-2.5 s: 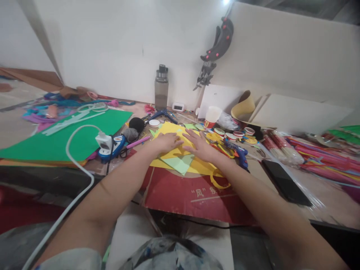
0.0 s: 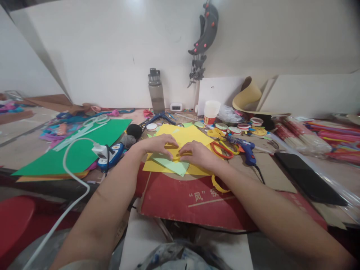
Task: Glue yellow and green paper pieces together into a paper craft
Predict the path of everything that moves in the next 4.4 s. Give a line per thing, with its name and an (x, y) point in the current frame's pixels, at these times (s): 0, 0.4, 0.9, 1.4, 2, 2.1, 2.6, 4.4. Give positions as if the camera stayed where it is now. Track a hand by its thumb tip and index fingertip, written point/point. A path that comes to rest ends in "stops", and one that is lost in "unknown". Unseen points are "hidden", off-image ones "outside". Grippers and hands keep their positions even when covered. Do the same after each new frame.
folded yellow paper sheet: (179, 145) (180, 144) (179, 135) (183, 132) (185, 140) (184, 138) (184, 137) (185, 133)
left hand: (174, 159)/(179, 150) (176, 151)/(181, 148) (171, 138)/(172, 139) (174, 132)/(177, 133) (182, 146)/(176, 151) (181, 145)/(176, 150) (181, 145)/(179, 149) (180, 143)/(180, 142)
right hand: (180, 158)/(179, 157) (182, 149)/(180, 151) (187, 140)/(184, 138) (185, 144)/(180, 137) (189, 144)/(188, 148) (186, 149)/(185, 151) (186, 159)/(186, 159) (198, 132)/(198, 132)

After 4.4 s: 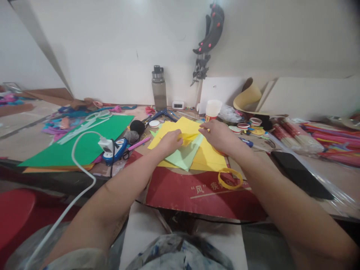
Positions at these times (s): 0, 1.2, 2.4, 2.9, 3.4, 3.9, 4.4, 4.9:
blue hot glue gun: (246, 143) hidden (199, 144) (200, 146) (199, 146) (195, 149) (199, 148) (200, 145)
left hand: (182, 139)/(182, 138) (182, 136)/(180, 137) (182, 136)/(180, 138) (182, 137)/(182, 139) (182, 140)/(182, 146) (183, 139)/(182, 143) (176, 146)/(181, 144) (179, 142)/(178, 145)

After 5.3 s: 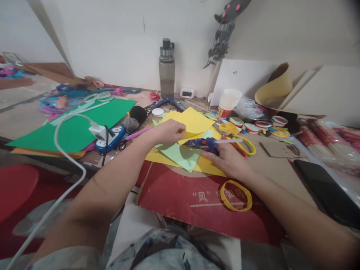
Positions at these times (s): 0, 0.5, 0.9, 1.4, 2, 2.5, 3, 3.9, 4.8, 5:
blue hot glue gun: (207, 144) (203, 143) (217, 141) (214, 142) (211, 144) (209, 143) (210, 142) (203, 143) (219, 139) (216, 143)
right hand: (202, 151)/(210, 156) (199, 151)/(208, 155) (213, 147)/(218, 149) (209, 148)/(216, 152) (206, 151)/(217, 157) (205, 150)/(215, 155) (205, 149)/(214, 154) (198, 151)/(208, 156) (213, 146)/(219, 150) (211, 149)/(216, 152)

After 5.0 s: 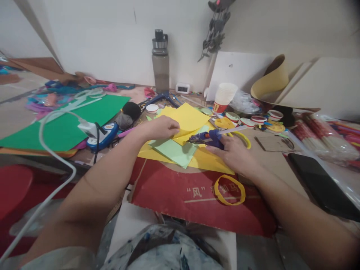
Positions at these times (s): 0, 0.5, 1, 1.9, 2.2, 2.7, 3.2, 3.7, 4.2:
folded yellow paper sheet: (186, 121) (186, 121) (184, 124) (184, 123) (184, 124) (184, 124) (184, 126) (183, 126) (181, 114)
blue hot glue gun: (210, 138) (219, 132) (246, 124) (267, 149) (270, 146) stops
left hand: (177, 131)/(175, 136) (181, 130)/(179, 135) (184, 142)/(187, 137) (183, 143)/(190, 138) (183, 144)/(188, 133) (177, 147)/(183, 136) (172, 134)/(178, 137) (172, 122)/(175, 115) (168, 104)/(165, 105)
right hand: (205, 145)/(211, 148) (214, 140)/(218, 144) (239, 126)/(243, 135) (267, 140)/(274, 150) (206, 133)/(201, 123) (194, 145)/(191, 131) (183, 169)/(170, 154) (189, 153)/(183, 138) (201, 131)/(206, 111)

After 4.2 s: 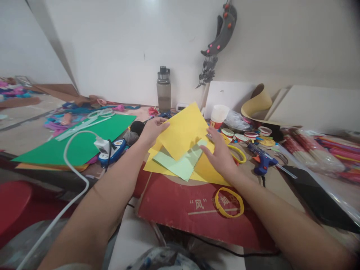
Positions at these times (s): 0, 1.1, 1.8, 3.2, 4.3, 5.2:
folded yellow paper sheet: (183, 131) (206, 135) (198, 129) (205, 123) (183, 127) (178, 121)
scissors with red and yellow handles: (235, 151) (235, 151) (235, 151) (235, 151) (235, 151) (219, 144)
left hand: (172, 123)/(169, 123) (189, 134)/(181, 141) (184, 127)/(175, 133) (177, 127)/(177, 126) (171, 124)/(170, 121) (165, 120)/(164, 117)
right hand: (201, 146)/(205, 129) (214, 135)/(214, 132) (209, 139)/(209, 136) (218, 133)/(216, 131) (219, 135)/(217, 138) (214, 150)/(221, 148)

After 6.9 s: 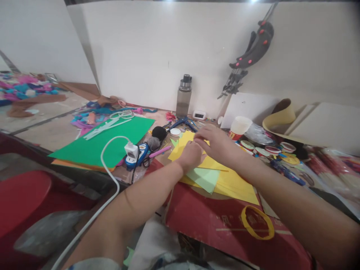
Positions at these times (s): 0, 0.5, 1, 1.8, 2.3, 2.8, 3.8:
yellow and black utility knife: hidden hidden (166, 113) (232, 142) (238, 158) (240, 160) (243, 164)
right hand: (195, 140)/(194, 142) (149, 135)/(148, 132) (171, 103)/(172, 100) (240, 154)/(234, 145) (243, 162)/(244, 162) unknown

